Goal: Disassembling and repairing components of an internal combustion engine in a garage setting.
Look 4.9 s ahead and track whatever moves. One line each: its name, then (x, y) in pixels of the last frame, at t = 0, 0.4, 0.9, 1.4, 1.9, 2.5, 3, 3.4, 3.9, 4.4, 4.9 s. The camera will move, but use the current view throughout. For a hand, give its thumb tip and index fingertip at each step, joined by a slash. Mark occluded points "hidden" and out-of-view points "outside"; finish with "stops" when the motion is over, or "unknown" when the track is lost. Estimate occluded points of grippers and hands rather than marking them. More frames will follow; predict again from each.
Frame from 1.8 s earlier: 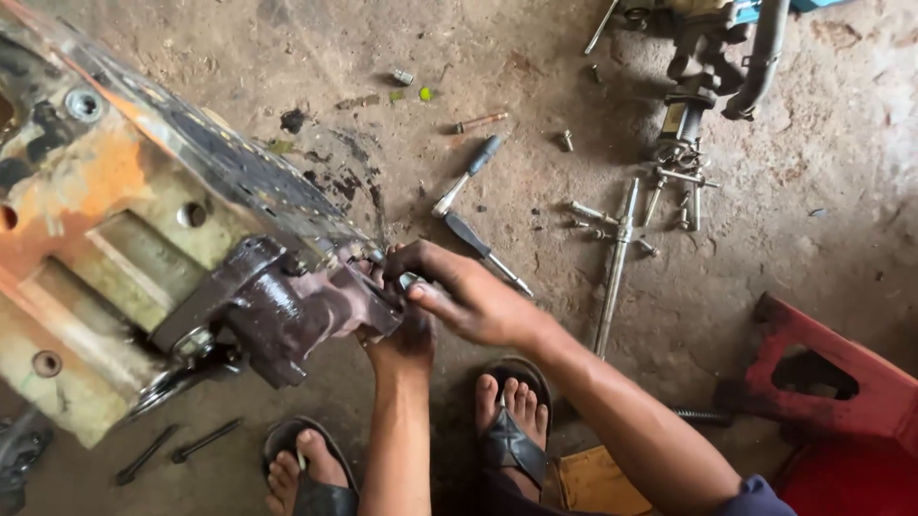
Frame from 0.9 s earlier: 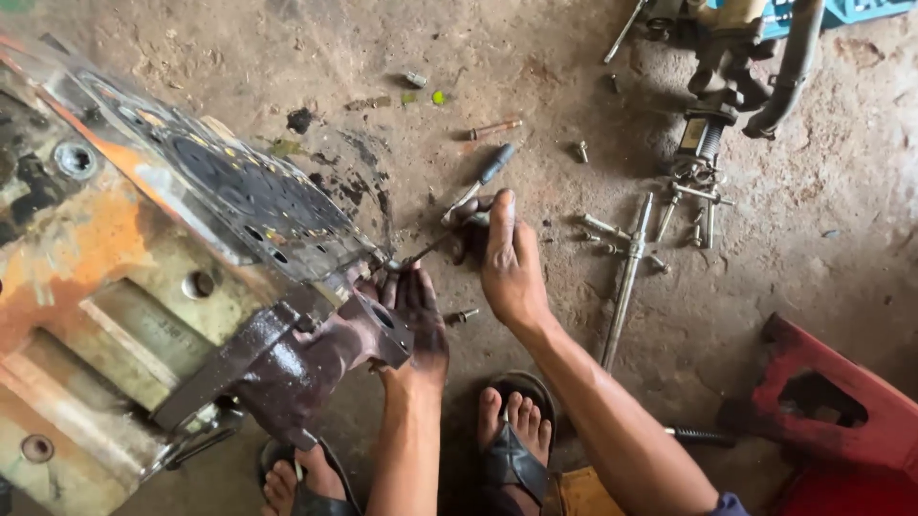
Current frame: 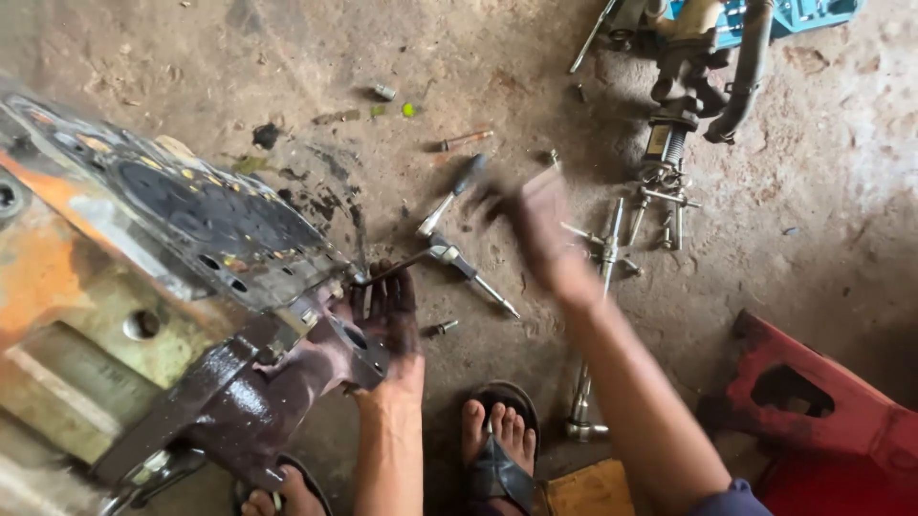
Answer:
cylinder head with exhaust manifold: (222, 294) (222, 294) (222, 294) (222, 294) (222, 294) (222, 294) (222, 294) (191, 260) (179, 264) (230, 276) (216, 271)
offset ring wrench: (404, 264) (393, 281) (334, 262) (356, 283) (400, 256) (395, 255) (394, 252) (400, 256) (346, 288) (406, 262) (411, 219)
left hand: (328, 287)/(354, 269) (312, 313)/(331, 281) (331, 290)/(342, 245) (326, 306)/(341, 282) (324, 315)/(346, 281) (266, 352)/(311, 308) outside/(133, 379) outside/(229, 367) (173, 513)/(212, 294) (244, 445)/(260, 302) (244, 453)/(247, 329)
right hand: (526, 172)/(461, 184) (439, 170)/(414, 171) (354, 263)/(352, 228) (388, 303)/(400, 313) (423, 234)/(424, 233) (414, 240)/(424, 245) (412, 242)/(424, 247) (412, 249)/(430, 248) (314, 291)/(327, 295) (389, 273)/(389, 276) (407, 215)/(391, 234)

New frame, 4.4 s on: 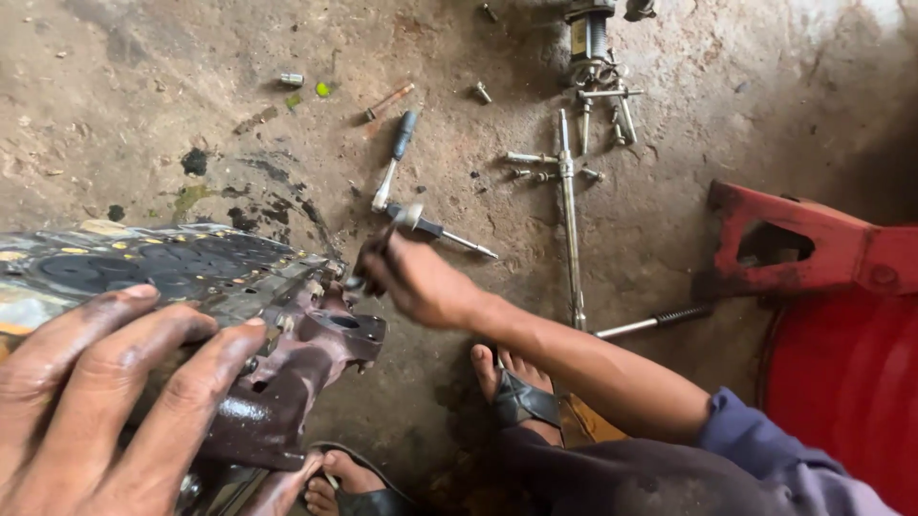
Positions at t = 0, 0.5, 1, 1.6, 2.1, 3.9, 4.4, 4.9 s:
cylinder head with exhaust manifold: (215, 315) (200, 316) (188, 375) (169, 365) (209, 333) hidden (214, 344) (228, 358)
offset ring wrench: (382, 247) (374, 204) (364, 210) (368, 209) (368, 204) (369, 208) (349, 199) (366, 218)
left hand: (275, 449)/(237, 329) (278, 455)/(236, 355) (177, 508)/(206, 482) (148, 505)/(155, 471) (286, 459)/(226, 354) unknown
right hand: (369, 261)/(371, 264) (369, 202)/(362, 225) (354, 203)/(353, 229) (362, 207)/(356, 228) (359, 207)/(364, 225) (372, 160)/(370, 193) (347, 155)/(345, 175) (354, 188)/(362, 203)

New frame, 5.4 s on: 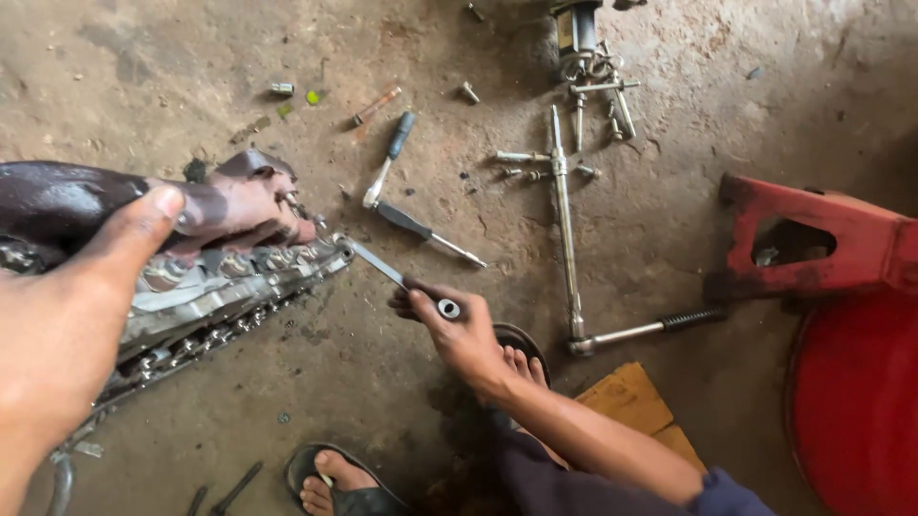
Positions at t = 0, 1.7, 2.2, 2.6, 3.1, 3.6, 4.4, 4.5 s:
cylinder head with exhaust manifold: (179, 265) (185, 317) (186, 306) (188, 297) (190, 285) (217, 272) (153, 320) (150, 310)
offset ring wrench: (397, 277) hidden hidden hidden (375, 271) (361, 277) (360, 295) (362, 285)
left hand: (174, 196)/(50, 160) (161, 184)/(93, 98) (187, 194)/(55, 138) unknown
right hand: (414, 294)/(402, 282) (310, 88)/(336, 109) (387, 175)/(397, 175) (376, 263)/(392, 248) (389, 307)/(376, 255) (378, 324)/(360, 261) (365, 316)/(372, 304) (371, 312)/(377, 300)

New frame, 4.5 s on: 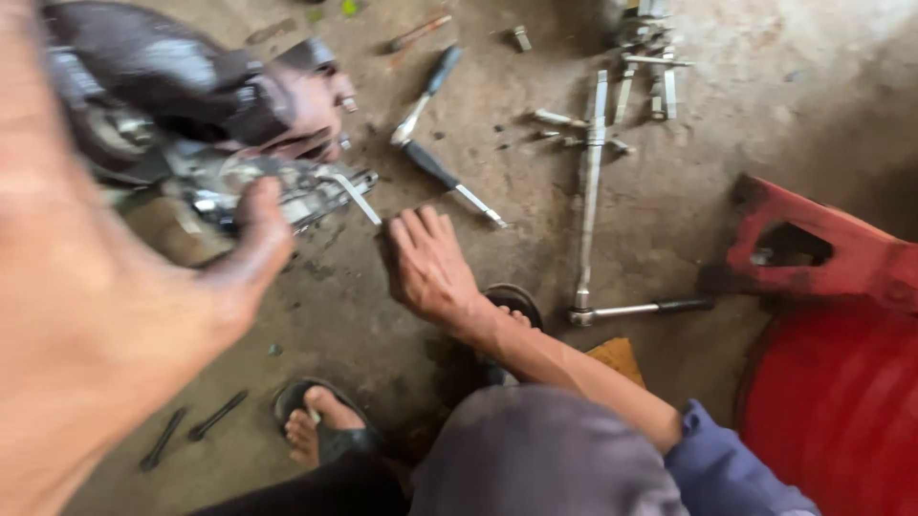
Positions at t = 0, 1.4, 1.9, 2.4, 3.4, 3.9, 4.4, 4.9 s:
cylinder head with exhaust manifold: (208, 165) (240, 186) (254, 174) (250, 166) (190, 151) (157, 105) (220, 130) (171, 108)
offset ring wrench: (379, 222) (378, 225) (382, 210) (385, 210) (336, 202) (368, 207) (373, 173) (328, 184)
left hand: (261, 193)/(191, 70) (320, 268)/outside (272, 227)/(128, 45) (276, 243)/outside (245, 230)/outside (255, 220)/outside (277, 223)/outside (277, 187)/outside
right hand: (385, 253)/(393, 240) (398, 258)/(391, 208) (388, 255)/(381, 192) (400, 246)/(389, 191) (359, 274)/(342, 179) (385, 235)/(387, 220) (376, 212)/(363, 158) (373, 265)/(343, 131)

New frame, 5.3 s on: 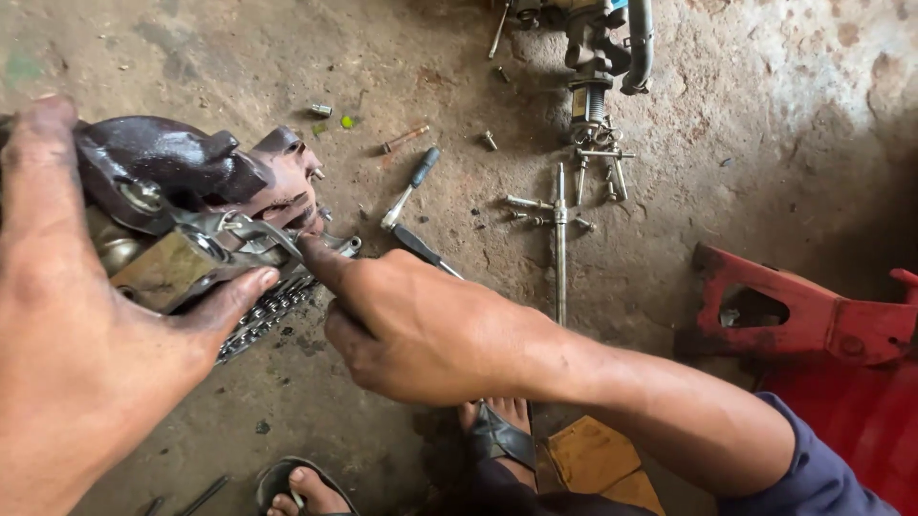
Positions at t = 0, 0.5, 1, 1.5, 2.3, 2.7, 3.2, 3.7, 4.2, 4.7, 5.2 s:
cylinder head with exhaust manifold: (194, 222) (201, 221) (217, 256) (215, 284) (190, 270) (222, 276) (220, 267) (225, 287) (220, 291) (228, 273) (227, 264)
offset ring wrench: (301, 258) (337, 247) (380, 295) (257, 210) (292, 196) (318, 256) (389, 295) (370, 293) (341, 295) (366, 285) (490, 188)
left hand: (273, 276)/(117, 116) (264, 289)/(135, 107) (238, 360)/(213, 150) (240, 320)/(192, 160) (206, 296)/(228, 244) (222, 295)/(230, 203) (257, 326)/(76, 154) (267, 350)/(126, 160) (255, 363)/(150, 192) (242, 340)/(144, 198) (245, 346)/(85, 155)
right hand: (345, 319)/(314, 237) (362, 300)/(327, 212) (286, 281)/(314, 305) (198, 245)/(245, 276) (274, 171)/(392, 210) (283, 292)/(393, 311) (399, 351)/(390, 312) (408, 334)/(380, 281) (383, 370)/(351, 295) (359, 341)/(369, 322) (442, 258)/(445, 270)

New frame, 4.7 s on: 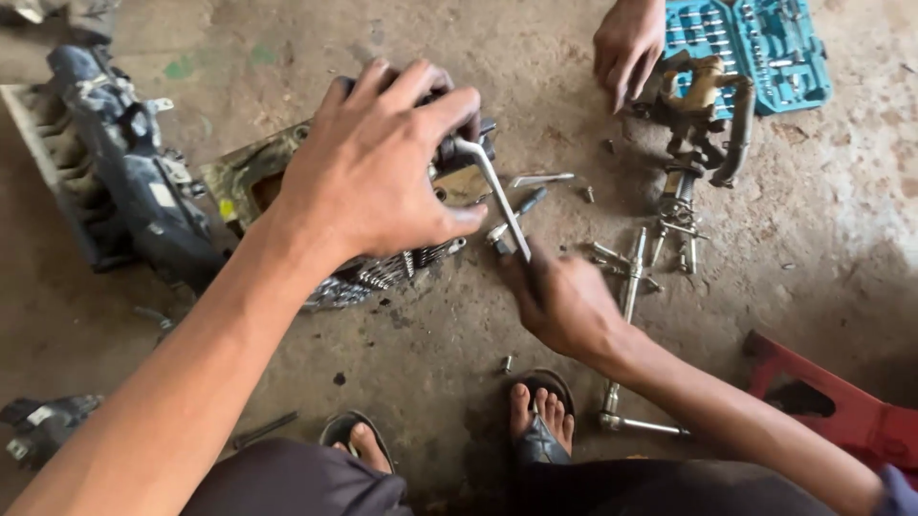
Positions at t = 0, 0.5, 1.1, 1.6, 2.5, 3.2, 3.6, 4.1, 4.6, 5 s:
offset ring wrench: (516, 236) (603, 206) (522, 287) (466, 344) stops
ratchet with blue-grey grip: (516, 215) (516, 215) (516, 215) (516, 215) (605, 248) (582, 271) (598, 273) (592, 279) (568, 261) (537, 230)
black-handled socket driver: (522, 282) (522, 282) (522, 282) (501, 274) (553, 272) (544, 286) (565, 292) (568, 290) (569, 298) (569, 298)
chrome extension bar with socket: (542, 179) (542, 179) (542, 179) (491, 271) hidden (556, 273) (576, 282) (563, 275) (516, 238) (483, 212)
left hand: (466, 224)/(462, 112) (463, 230)/(439, 80) (559, 284)/(579, 225) (508, 258)/(512, 261) (574, 271)/(550, 287) (566, 277)/(563, 282) (592, 293)/(593, 306) (564, 294)/(561, 293) (557, 259)/(558, 227) (422, 182)/(418, 182)
right hand: (512, 268)/(516, 261) (555, 248)/(551, 260) (569, 192)/(557, 167) (545, 258)/(539, 244) (607, 239)/(608, 224) (583, 269)/(584, 244) (593, 272)/(600, 248) (599, 275)/(601, 249) (570, 237)/(554, 221) (536, 188)/(526, 203)

